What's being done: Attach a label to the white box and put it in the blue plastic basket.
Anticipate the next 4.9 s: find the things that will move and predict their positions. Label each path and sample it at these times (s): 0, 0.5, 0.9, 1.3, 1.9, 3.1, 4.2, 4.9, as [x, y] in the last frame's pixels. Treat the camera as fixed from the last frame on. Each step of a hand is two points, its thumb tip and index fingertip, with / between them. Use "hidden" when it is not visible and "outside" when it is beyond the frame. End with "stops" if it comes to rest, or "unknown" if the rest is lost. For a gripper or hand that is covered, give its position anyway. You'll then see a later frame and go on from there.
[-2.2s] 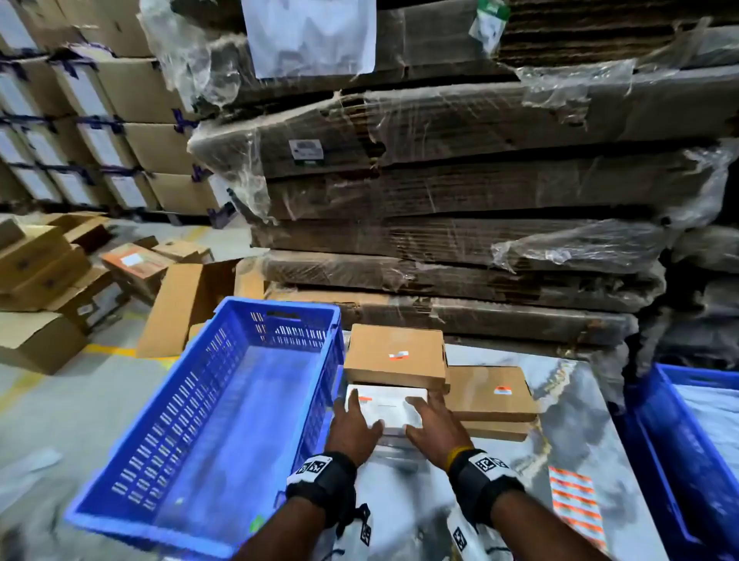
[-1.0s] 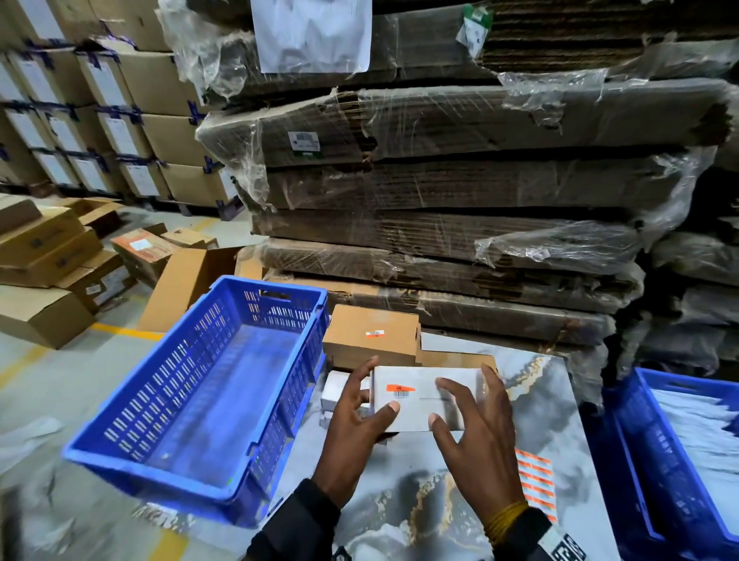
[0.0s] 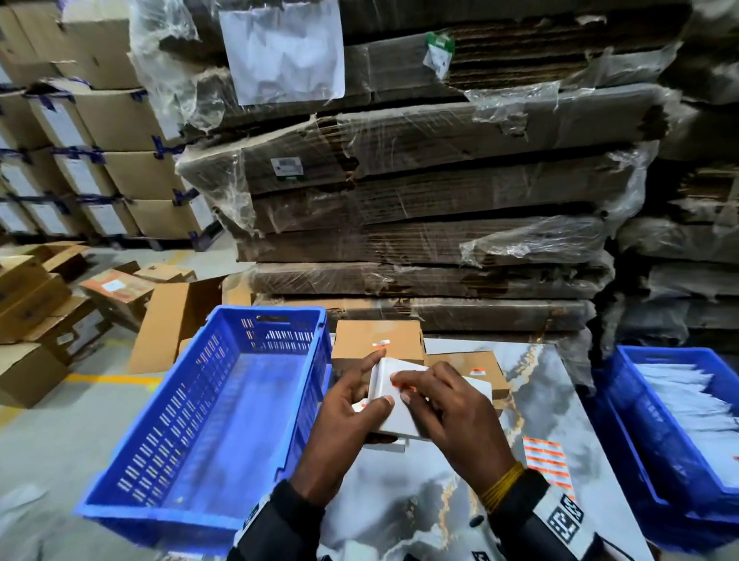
flat white box: [425, 401] [422, 401] [425, 408] [430, 401] [432, 409] [442, 416] [445, 439] [422, 501]
orange barcode label: [398, 385] [402, 382] [404, 379] [407, 376] hidden hidden [442, 418] outside
left hand: [389, 401]/[387, 352] [389, 393]/[390, 346] [391, 391]/[394, 346] [392, 388]/[396, 347] [395, 389]/[399, 346] [401, 399]/[406, 360] [404, 423]/[410, 391] [390, 504]/[387, 480]
right hand: [408, 393]/[396, 378] [401, 381]/[399, 377] [407, 377]/[403, 373] [412, 369]/[401, 361] [412, 380]/[410, 375] [420, 391]/[421, 382] [439, 412]/[446, 417] outside

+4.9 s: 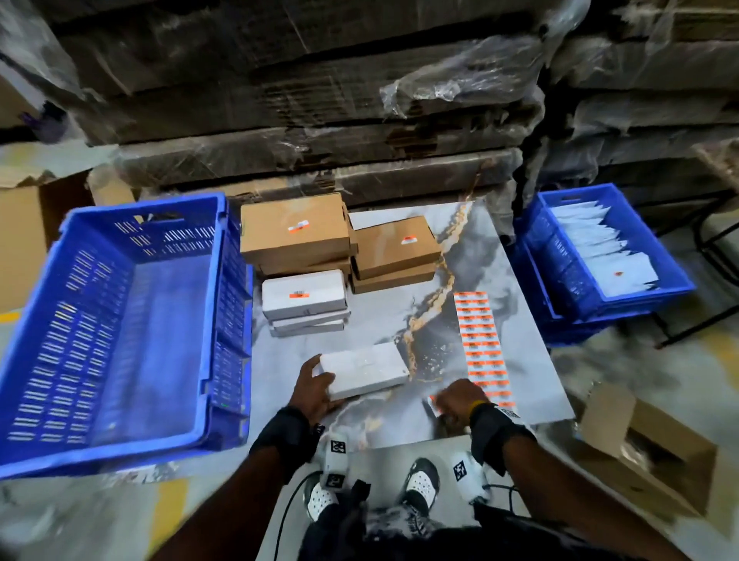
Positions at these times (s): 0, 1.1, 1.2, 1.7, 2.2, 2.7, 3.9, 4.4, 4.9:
strip of orange labels: [483, 350] [483, 350] [483, 350] [483, 350] [483, 350] [487, 357] [487, 328] [479, 328] [478, 334]
orange barcode label: [433, 406] [434, 422] [436, 423] [436, 423] [436, 423] hidden hidden hidden hidden
left hand: [334, 380]/[329, 360] [340, 389]/[328, 364] [342, 386]/[329, 362] [388, 359]/[380, 334] [469, 388]/[457, 364] [504, 404]/[495, 399] [485, 351]/[486, 328] [484, 345]/[485, 327] [487, 337]/[485, 330]
right hand: [431, 401]/[443, 415] [438, 404]/[450, 415] [451, 400]/[459, 413] [503, 413]/[525, 395] [510, 409]/[516, 389] [495, 415]/[500, 404] [492, 349]/[491, 334] [491, 346]/[492, 334] [493, 346]/[494, 341]

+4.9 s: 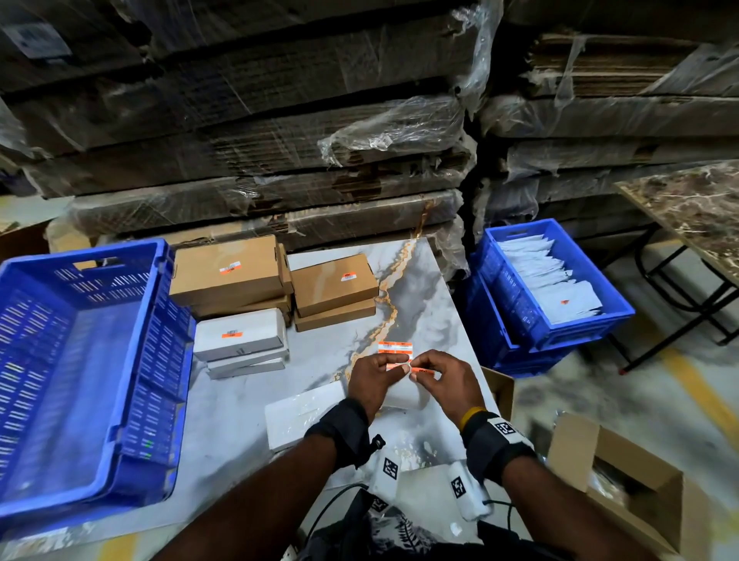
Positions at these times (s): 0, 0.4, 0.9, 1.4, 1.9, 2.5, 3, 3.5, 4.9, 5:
strip of orange labels: [398, 364] [398, 365] [401, 367] [402, 366] [404, 366] [400, 362] [379, 364] [374, 363] [362, 356] [360, 354]
left hand: [407, 368]/[407, 361] [404, 368]/[408, 358] [402, 368]/[403, 351] [402, 375]/[402, 352] [398, 381]/[404, 354] [401, 382]/[399, 346] [406, 382]/[392, 331] [410, 376]/[387, 329] [409, 371]/[393, 323] [413, 370]/[396, 321]
right hand: [413, 376]/[413, 371] [411, 381]/[412, 372] [412, 382]/[408, 368] [413, 388]/[407, 377] [412, 392]/[410, 382] [415, 377]/[415, 368] [413, 383]/[413, 368] [413, 381]/[417, 373] stops

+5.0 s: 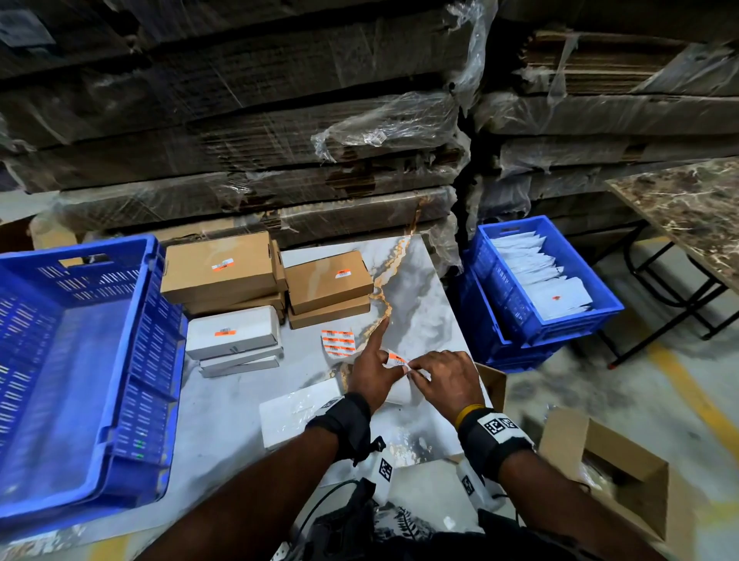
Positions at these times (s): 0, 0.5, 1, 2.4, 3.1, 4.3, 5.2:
strip of orange labels: [356, 352] [352, 349] [371, 364] [385, 375] stops
orange and white label: [397, 360] [398, 362] [415, 362] [395, 381] [301, 394] [270, 411] [271, 404]
left hand: [408, 367]/[392, 318] [410, 367]/[396, 321] [407, 385]/[411, 353] [398, 393]/[404, 400] [299, 401]/[306, 403] [261, 414]/[258, 412] [269, 400]/[261, 425]
right hand: [413, 375]/[413, 372] [413, 372]/[412, 373] [428, 370]/[425, 372] [405, 376]/[403, 378] [306, 407]/[300, 399] [273, 407]/[283, 408] [271, 397]/[284, 402]

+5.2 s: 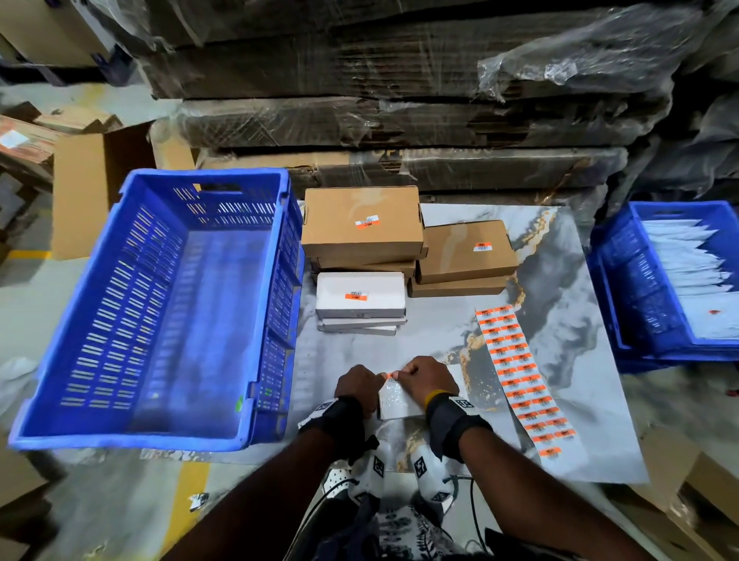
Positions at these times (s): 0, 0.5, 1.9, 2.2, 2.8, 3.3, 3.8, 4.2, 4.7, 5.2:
flat white box: [409, 393] [409, 393] [409, 393] [409, 393] [409, 393] [418, 387] [419, 355] [415, 341] [379, 324] [241, 263]
orange and white label: [389, 377] [389, 378] [391, 377] [390, 377] [393, 376] [395, 375] [398, 337] [397, 312] [341, 298] [185, 246]
left hand: [388, 374]/[375, 395] [388, 379]/[376, 394] [381, 379]/[370, 381] [379, 383]/[373, 387] [377, 386]/[374, 383] [380, 397]/[378, 379] [402, 372]/[392, 352] [388, 349]/[375, 319] [344, 339]/[326, 301] [188, 267]/[181, 226]
right hand: [391, 372]/[403, 379] [394, 371]/[402, 376] [404, 369]/[411, 370] [401, 374]/[409, 370] [408, 376]/[405, 371] [424, 408]/[419, 352] [424, 392]/[430, 330] [436, 351]/[429, 305] [384, 323]/[377, 288] [230, 264]/[227, 229]

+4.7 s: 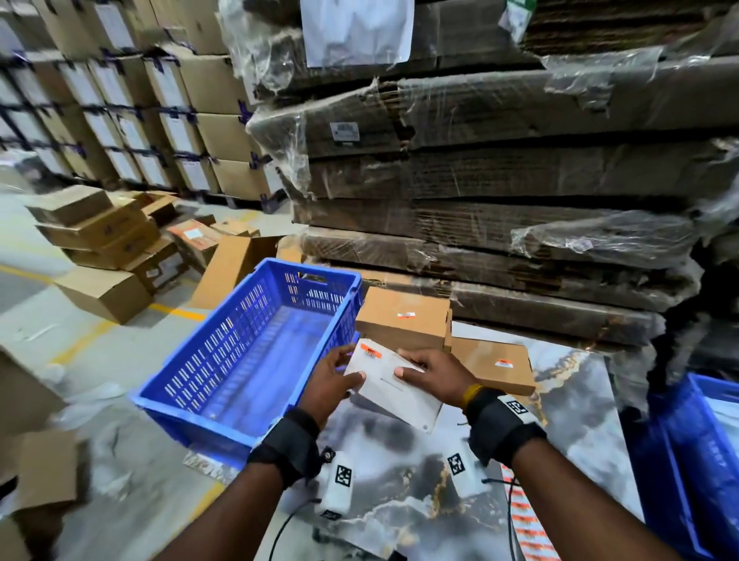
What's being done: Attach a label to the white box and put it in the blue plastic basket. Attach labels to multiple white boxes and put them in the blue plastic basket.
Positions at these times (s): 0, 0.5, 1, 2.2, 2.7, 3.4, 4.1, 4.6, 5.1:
flat white box: [395, 384] [310, 316] [287, 292] [295, 301] [287, 296] [295, 301] stops
thick white box: [389, 377] [389, 377] [389, 377] [389, 377] [389, 377] [389, 377] [393, 378] [392, 378] [405, 376]
orange and white label: [371, 352] [286, 297] hidden hidden hidden hidden hidden hidden hidden
left hand: [365, 376]/[360, 350] [284, 308]/[289, 285] [252, 295]/[255, 283] [251, 312]/[253, 300] [268, 303]/[271, 300] [345, 337]/[352, 333] [372, 377]/[370, 356] [372, 381]/[366, 352] [402, 389]/[388, 363]
right hand: [395, 372]/[398, 352] [309, 311]/[313, 293] [293, 290]/[293, 280] [295, 294]/[299, 292] [288, 294]/[290, 290] [379, 354]/[380, 345] [398, 392]/[404, 356] [389, 399]/[407, 362] [389, 399]/[422, 368]

